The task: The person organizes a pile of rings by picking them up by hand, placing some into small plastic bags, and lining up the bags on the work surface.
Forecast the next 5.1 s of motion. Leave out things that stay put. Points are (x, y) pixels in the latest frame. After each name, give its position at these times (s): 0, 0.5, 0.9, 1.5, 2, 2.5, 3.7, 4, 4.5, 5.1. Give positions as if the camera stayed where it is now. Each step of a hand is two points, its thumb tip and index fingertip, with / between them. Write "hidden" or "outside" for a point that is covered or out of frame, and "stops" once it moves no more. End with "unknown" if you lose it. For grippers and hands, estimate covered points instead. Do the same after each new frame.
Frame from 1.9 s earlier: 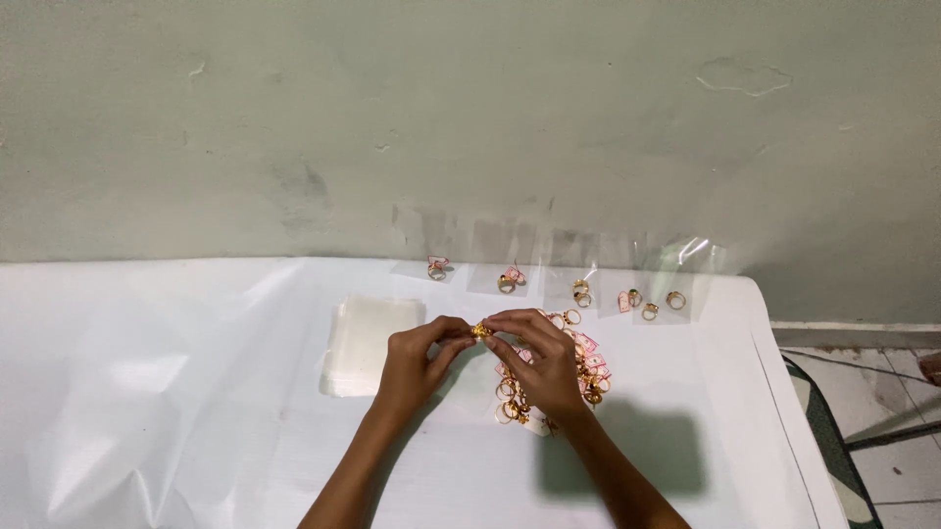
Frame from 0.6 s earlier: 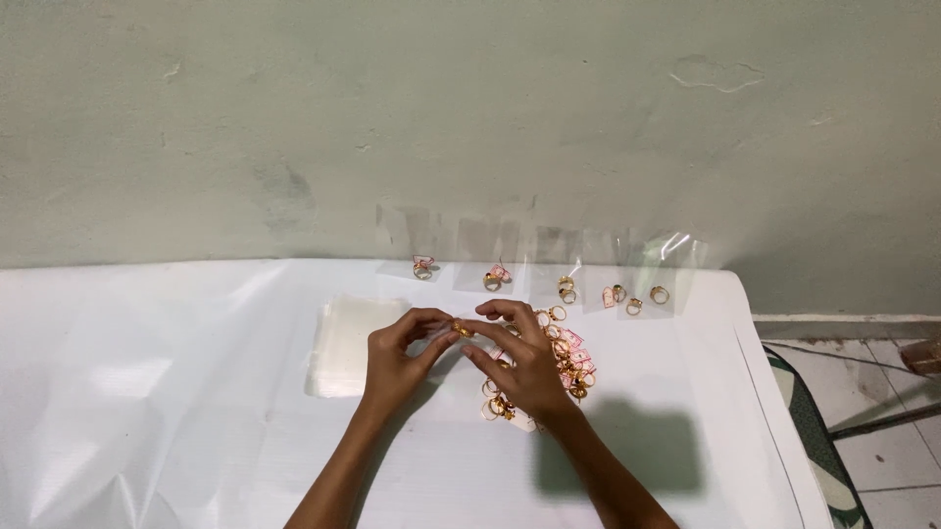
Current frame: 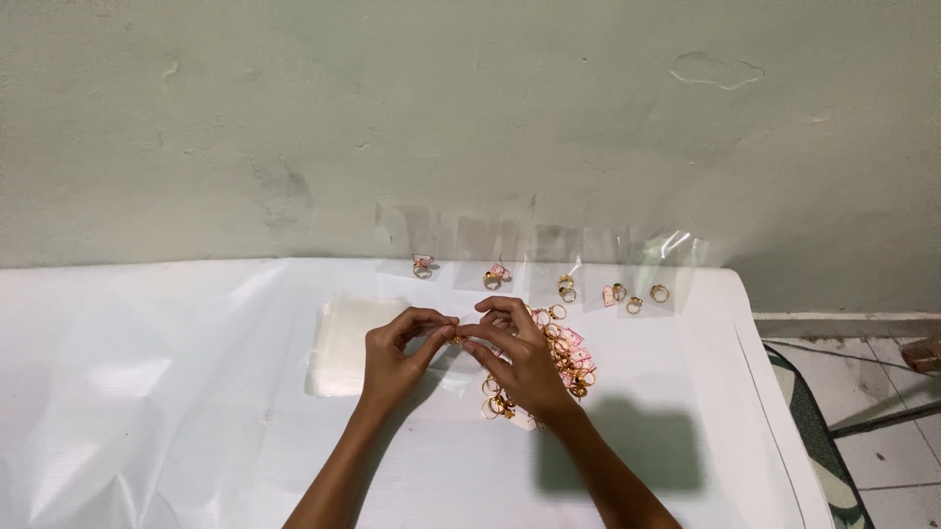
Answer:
gold ring: (457, 338) (472, 352) (400, 298) (456, 331) (460, 315) (411, 273) stops
small clear plastic bag: (453, 357) (458, 343) (402, 295) (457, 330) (460, 311) (402, 260) (392, 258) stops
gold ring with pink tag: hidden hidden hidden hidden hidden hidden (500, 325) (494, 323) (482, 328) (474, 338)
small clear plastic bag: hidden hidden hidden hidden hidden hidden (377, 344) (420, 348) (446, 351) (468, 343)
left hand: (454, 329)/(450, 321) (468, 348)/(451, 307) (401, 297)/(373, 292) (454, 332)/(446, 316) (436, 324)/(439, 307) (396, 303)/(395, 277) (349, 315)/(345, 297) (404, 321)/(410, 312) (436, 328)/(439, 316) (472, 345)/(476, 322)
right hand: (466, 343)/(459, 332) (493, 322)/(482, 320) (495, 320)/(493, 300) (479, 332)/(481, 303) (496, 317)/(489, 302) (492, 322)/(482, 310) (507, 328)/(496, 313) (504, 329)/(493, 313) (491, 334)/(482, 320) (484, 337)/(473, 329)

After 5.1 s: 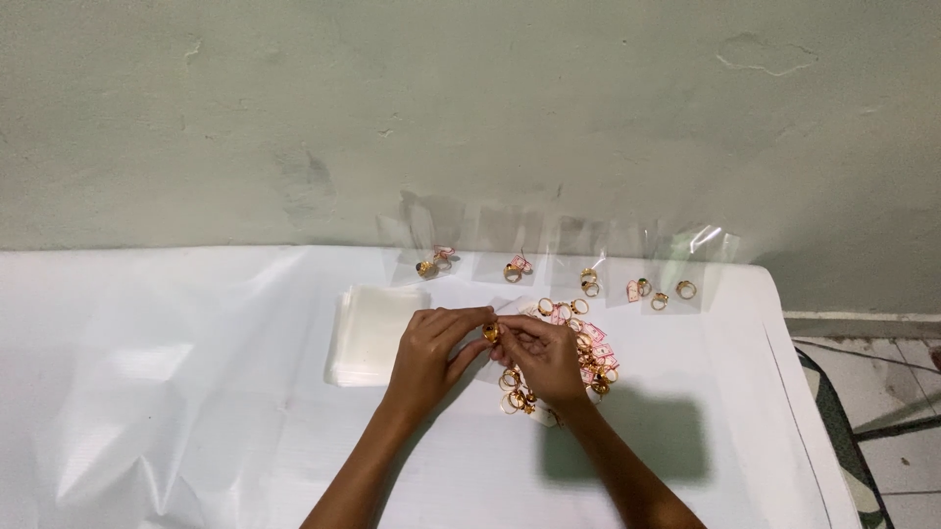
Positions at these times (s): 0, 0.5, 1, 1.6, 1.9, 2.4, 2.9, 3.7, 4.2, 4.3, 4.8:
gold ring with pink tag: (491, 332) (473, 318) (480, 319) (473, 312) (464, 305) (452, 296) (458, 300) stops
small clear plastic bag: (485, 338) (473, 342) (478, 342) (472, 339) (465, 330) (456, 322) (461, 326) (463, 327) stops
left hand: (489, 339)/(493, 317) (477, 329)/(472, 306) (484, 333)/(483, 306) (476, 326)/(473, 299) (467, 317)/(462, 291) (455, 308)/(446, 283) (463, 313)/(454, 288) stops
right hand: (501, 332)/(490, 323) (495, 332)/(488, 310) (488, 332)/(484, 324) (503, 318)/(499, 312) (504, 319)/(502, 313) (513, 310)/(507, 300) (509, 316)/(512, 305) (515, 312)/(513, 293) (515, 314)/(517, 298) (515, 312)/(518, 292) (526, 307)/(524, 295)

